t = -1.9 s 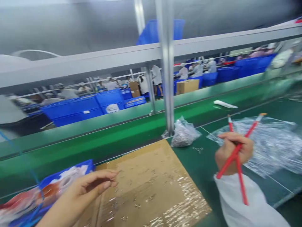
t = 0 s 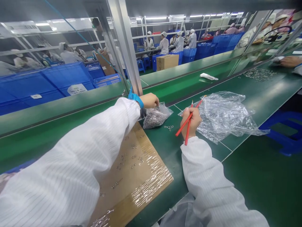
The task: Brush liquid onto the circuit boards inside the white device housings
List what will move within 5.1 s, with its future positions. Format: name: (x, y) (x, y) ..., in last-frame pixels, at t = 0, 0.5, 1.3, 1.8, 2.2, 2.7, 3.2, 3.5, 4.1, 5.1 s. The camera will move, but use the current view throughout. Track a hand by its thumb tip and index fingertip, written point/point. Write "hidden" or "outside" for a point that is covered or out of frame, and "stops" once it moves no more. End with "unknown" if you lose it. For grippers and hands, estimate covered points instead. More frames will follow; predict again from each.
left hand: (155, 106)/(157, 107) (135, 128)/(136, 130) (99, 145)/(100, 148) (128, 153)/(128, 155) (109, 143)/(111, 145) (117, 163)/(117, 165) (96, 151)/(98, 154) (118, 159)/(119, 160) (109, 135)/(110, 137) unknown

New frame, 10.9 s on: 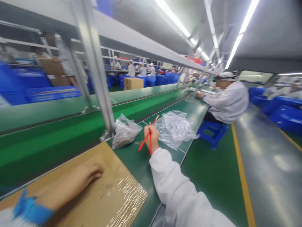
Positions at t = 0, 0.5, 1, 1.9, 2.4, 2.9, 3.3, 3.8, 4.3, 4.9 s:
left hand: (105, 170)/(106, 171) (102, 171)/(102, 176) (108, 155)/(107, 156) (83, 166)/(83, 170) (104, 186)/(105, 189) (94, 160)/(96, 164) (117, 183)/(118, 189) (105, 184)/(109, 192) (97, 162)/(102, 166) (115, 191)/(115, 196)

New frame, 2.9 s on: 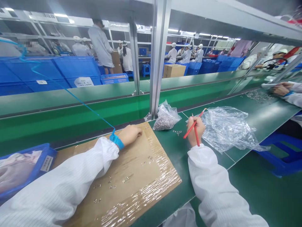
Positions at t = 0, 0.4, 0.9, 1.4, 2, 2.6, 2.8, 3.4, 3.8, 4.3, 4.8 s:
left hand: (140, 133)/(140, 136) (156, 157)/(156, 161) (148, 153)/(149, 160) (142, 135)/(144, 139) (154, 161)/(153, 165) (149, 131)/(150, 134) (149, 156)/(148, 157) (122, 142)/(125, 143) (129, 179)/(129, 183) (115, 146)/(118, 149) (105, 159)/(109, 161)

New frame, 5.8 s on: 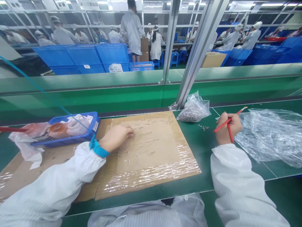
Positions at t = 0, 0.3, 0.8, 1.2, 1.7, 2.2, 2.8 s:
left hand: (130, 134)/(132, 137) (138, 157)/(139, 159) (127, 135)/(131, 138) (126, 137)/(128, 141) (119, 140)/(121, 142) (114, 141)/(116, 145) (120, 144)/(122, 148)

